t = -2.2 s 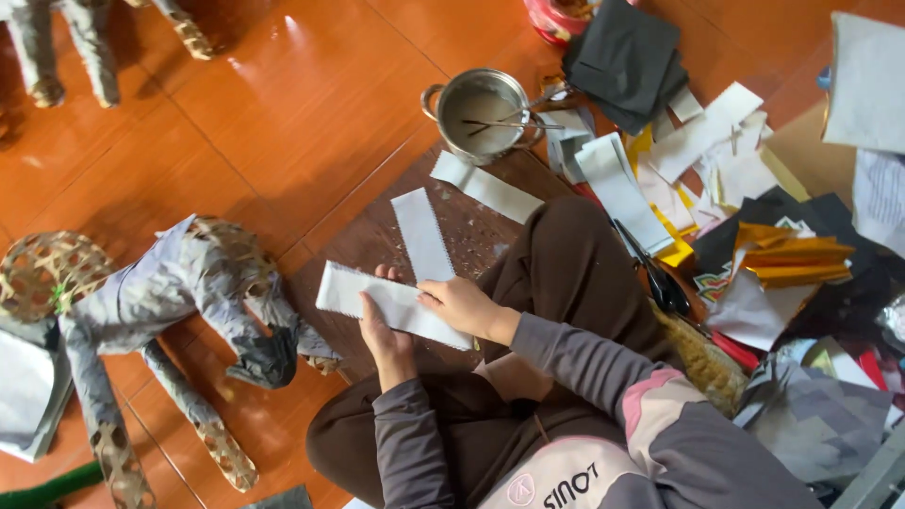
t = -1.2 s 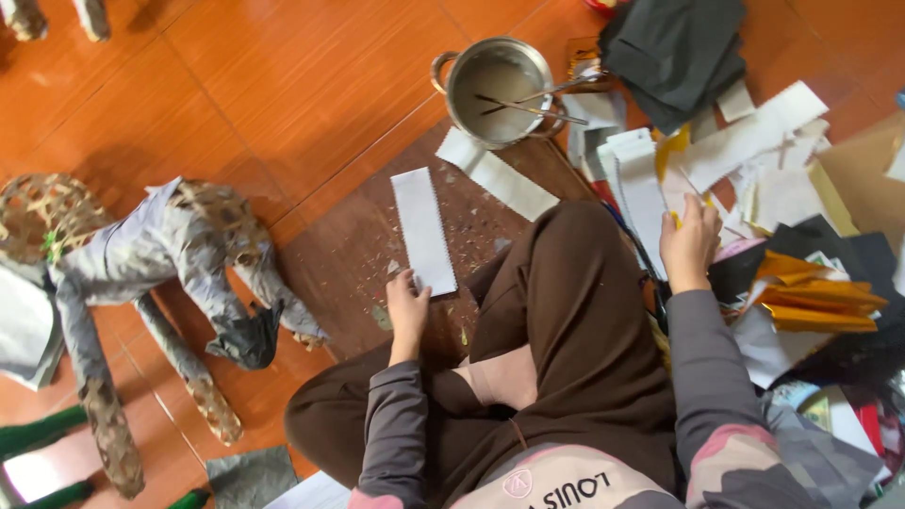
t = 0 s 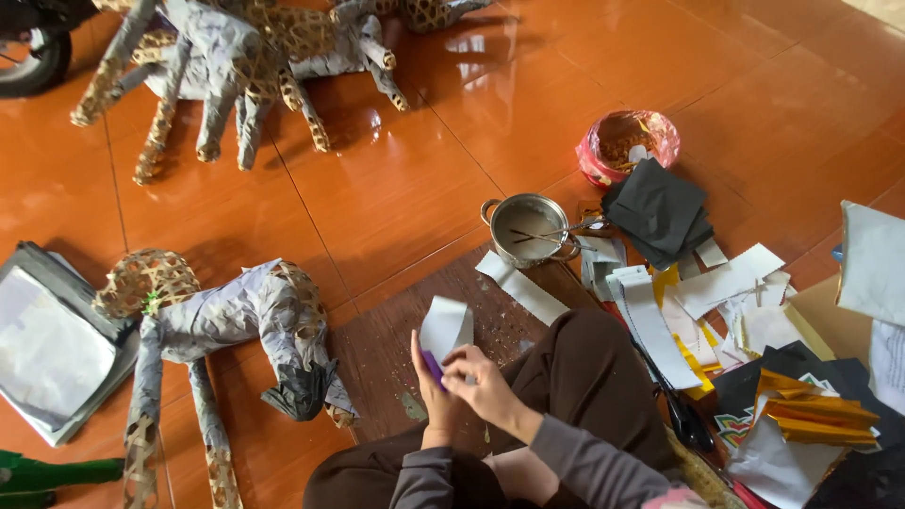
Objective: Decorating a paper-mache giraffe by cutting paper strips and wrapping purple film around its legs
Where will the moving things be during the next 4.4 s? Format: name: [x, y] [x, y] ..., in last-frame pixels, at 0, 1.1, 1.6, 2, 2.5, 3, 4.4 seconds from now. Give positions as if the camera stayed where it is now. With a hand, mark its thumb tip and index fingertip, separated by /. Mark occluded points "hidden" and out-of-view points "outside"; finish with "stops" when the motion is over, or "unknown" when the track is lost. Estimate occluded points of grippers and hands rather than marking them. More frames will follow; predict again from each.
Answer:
paper-mache giraffe with woven frame: [219, 314] [219, 314] [219, 314] [218, 319] [243, 308] [324, 302] [320, 305]
purple film strip with white backing: [444, 334] [656, 476] [565, 444] [565, 444] [565, 444] [548, 453] [599, 445]
long white strip with serrated edge: [444, 334] [656, 476] [565, 444] [565, 444] [565, 444] [548, 453] [599, 445]
left hand: [457, 366]/[416, 340] [490, 419]/[487, 411] [366, 433]/[356, 422] [284, 395]/[302, 385] [325, 353]/[324, 359] [408, 374]/[402, 385] [416, 385]/[412, 388]
right hand: [444, 380]/[448, 385] outside [549, 380]/[561, 381] [549, 360]/[558, 377] [551, 351]/[554, 362] [462, 406]/[462, 404] [383, 389]/[389, 378]

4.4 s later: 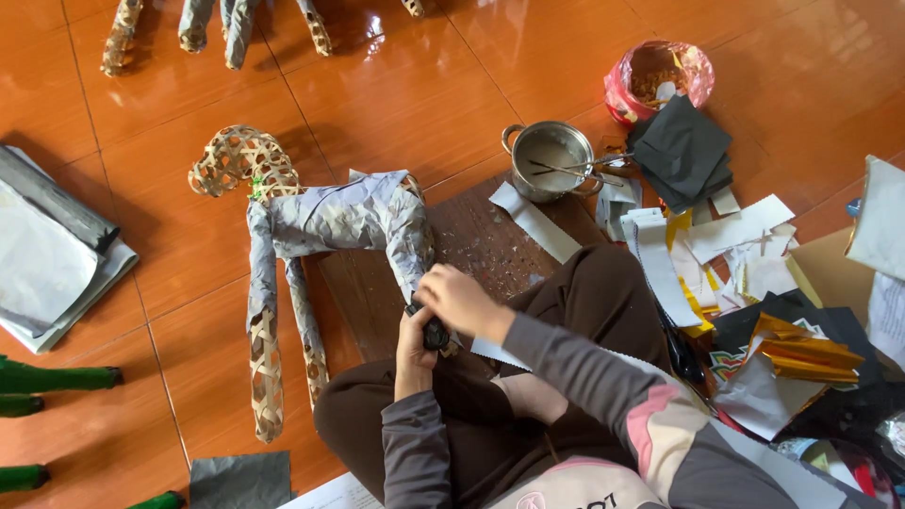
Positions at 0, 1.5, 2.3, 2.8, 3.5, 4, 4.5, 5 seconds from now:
purple film strip with white backing: [622, 362] [585, 368] [580, 222] [561, 209] [550, 212] [593, 254] [516, 301] [479, 304]
long white strip with serrated edge: [622, 362] [589, 370] [576, 344] stops
left hand: [440, 301]/[435, 304] [425, 299]/[422, 308] [430, 299]/[424, 309] [432, 306]/[431, 313] [435, 298]/[431, 305] [404, 294]/[438, 294] [373, 309]/[403, 303] [411, 317]/[411, 320]
right hand: [413, 300]/[417, 291] [529, 345]/[542, 331] [594, 204]/[592, 205] [533, 166]/[535, 167] [512, 166]/[523, 171] [462, 257]/[445, 243] [423, 331]/[406, 327] [458, 341]/[468, 354]

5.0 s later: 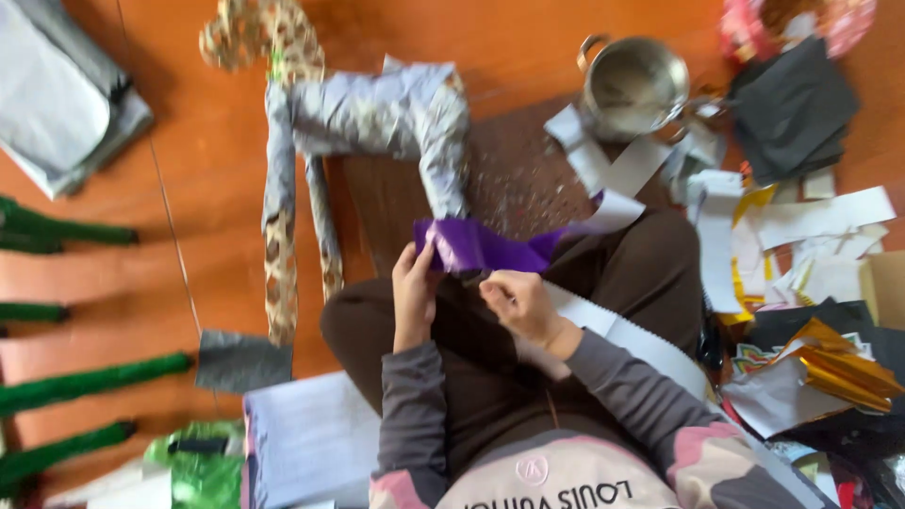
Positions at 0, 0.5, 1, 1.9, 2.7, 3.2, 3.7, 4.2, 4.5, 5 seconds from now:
paper-mache giraffe with woven frame: [365, 113] [367, 116] [367, 116] [366, 110] [366, 106] [382, 119] [383, 120] [373, 123] stops
purple film strip with white backing: [509, 249] [541, 218] [534, 223] [555, 206] [492, 196] [467, 241] [485, 129] [522, 216] [517, 211] [577, 192]
left hand: [431, 243]/[431, 246] [421, 250]/[426, 262] [438, 250]/[434, 254] [476, 242]/[448, 230] [481, 252]/[462, 223] [425, 251]/[355, 238] [492, 213]/[543, 161] [470, 238]/[466, 226] [474, 242]/[464, 230] [482, 244]/[458, 230]
right hand: [477, 283]/[484, 299] [492, 249]/[502, 265] [485, 257]/[489, 269] [627, 184]/[632, 180] [433, 227]/[437, 234] [436, 242]/[439, 237] [455, 250]/[456, 249] [484, 224]/[477, 227] [581, 177]/[575, 175] [692, 167]/[731, 153]

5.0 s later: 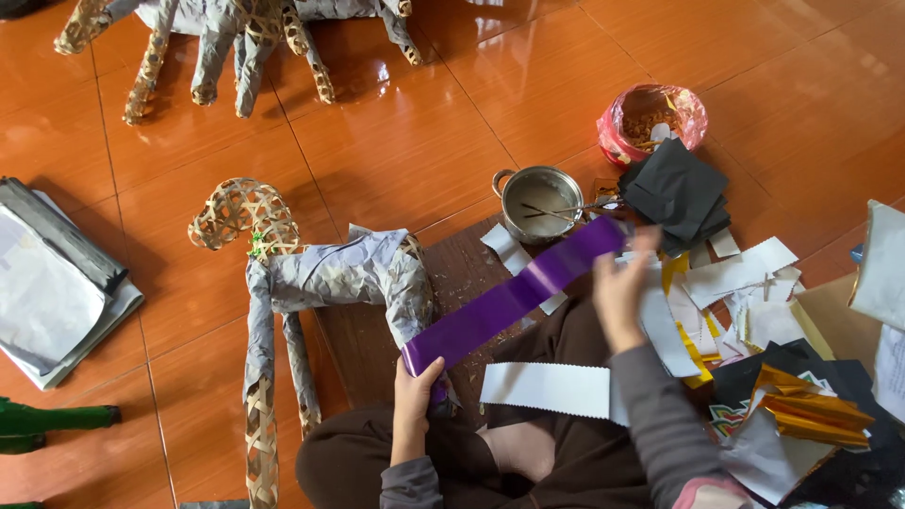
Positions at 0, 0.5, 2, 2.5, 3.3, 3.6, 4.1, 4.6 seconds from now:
purple film strip with white backing: [512, 297] [479, 316] [461, 324] [467, 324] [392, 337] [435, 312] [457, 296] [428, 325]
left hand: [440, 358]/[420, 349] [438, 358]/[413, 340] [431, 349]/[414, 339] [436, 348]/[394, 332] [365, 305]/[323, 296] [444, 305]/[435, 275] [432, 326]/[430, 326] [430, 330]/[428, 336]
right hand: [597, 260]/[622, 244] [396, 351]/[411, 355] [501, 293]/[502, 302] [520, 302]/[522, 285] [402, 342]/[419, 307] [448, 319]/[458, 316] [509, 264]/[513, 260] [397, 272]/[423, 236]

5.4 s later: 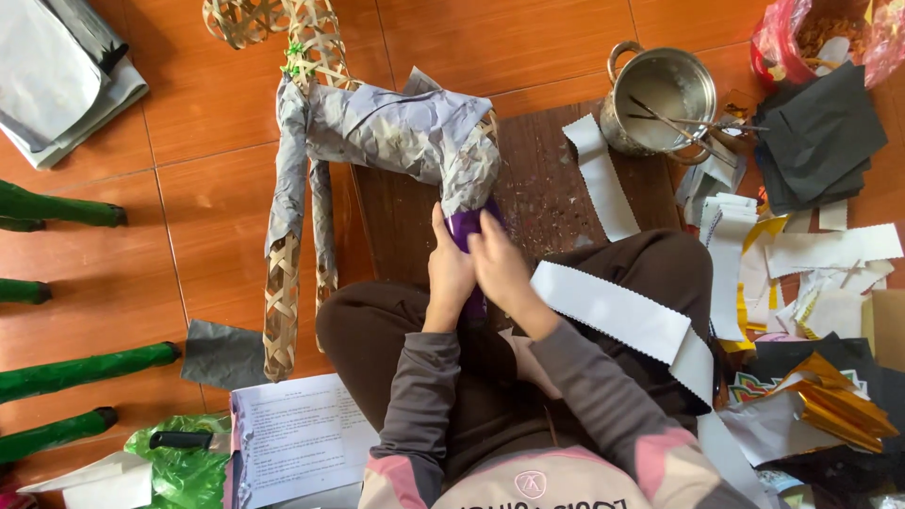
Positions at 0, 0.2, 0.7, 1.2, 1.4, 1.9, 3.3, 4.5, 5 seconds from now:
purple film strip with white backing: [468, 233] [470, 264] [476, 249] [469, 257] [471, 255] [468, 255] [473, 248] stops
thin glue brush: [679, 129] [679, 129] [679, 129] [679, 129] [679, 129] [667, 128] [493, 187] [472, 170] [479, 207]
left hand: [483, 244]/[435, 207] [490, 247]/[440, 206] [502, 253]/[438, 204] [420, 186]/[364, 158] [427, 187]/[375, 156] [443, 188]/[408, 157] [423, 185]/[422, 163] [450, 214]/[428, 170] [451, 219]/[430, 173]
right hand: [474, 226]/[483, 211] [443, 200]/[466, 217] [459, 183]/[464, 210] [436, 221]/[455, 206] [459, 229]/[468, 195] [681, 146]/[676, 131] [544, 220]/[532, 203] [542, 202]/[526, 192] [530, 222]/[514, 216]

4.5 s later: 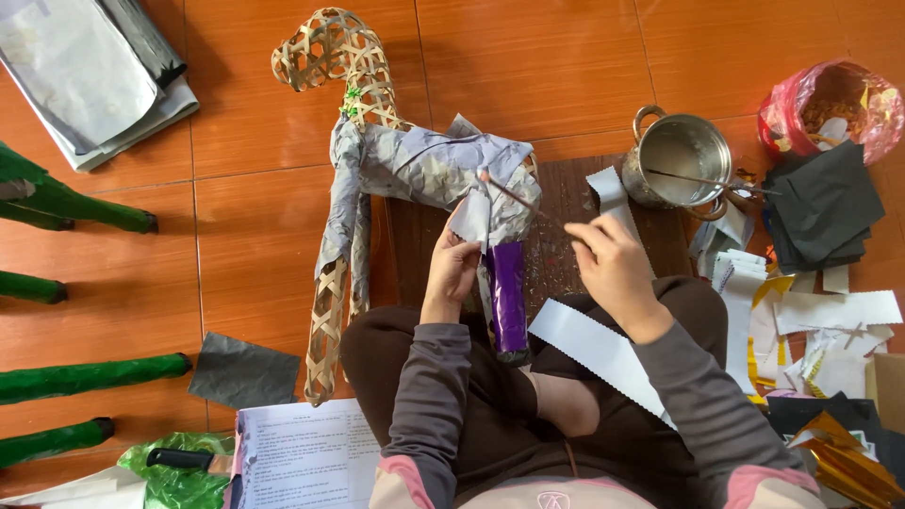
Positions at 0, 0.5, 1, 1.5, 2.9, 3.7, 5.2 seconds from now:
purple film strip with white backing: [506, 283] [505, 286] [505, 287] [507, 289] [503, 259] [507, 270] [494, 254]
thin glue brush: [534, 208] [545, 242] [606, 180] [700, 192] stops
left hand: [483, 248]/[464, 205] [482, 252]/[465, 207] [480, 245]/[461, 199] [439, 219]/[457, 193] [519, 271]/[473, 238] [517, 273]/[491, 236] [505, 281]/[467, 255]
right hand: [578, 244]/[564, 233] [568, 262]/[551, 254] [640, 219]/[625, 201] [582, 217]/[588, 207] [500, 212]/[519, 217] [483, 204]/[528, 148] [510, 212]/[487, 190]

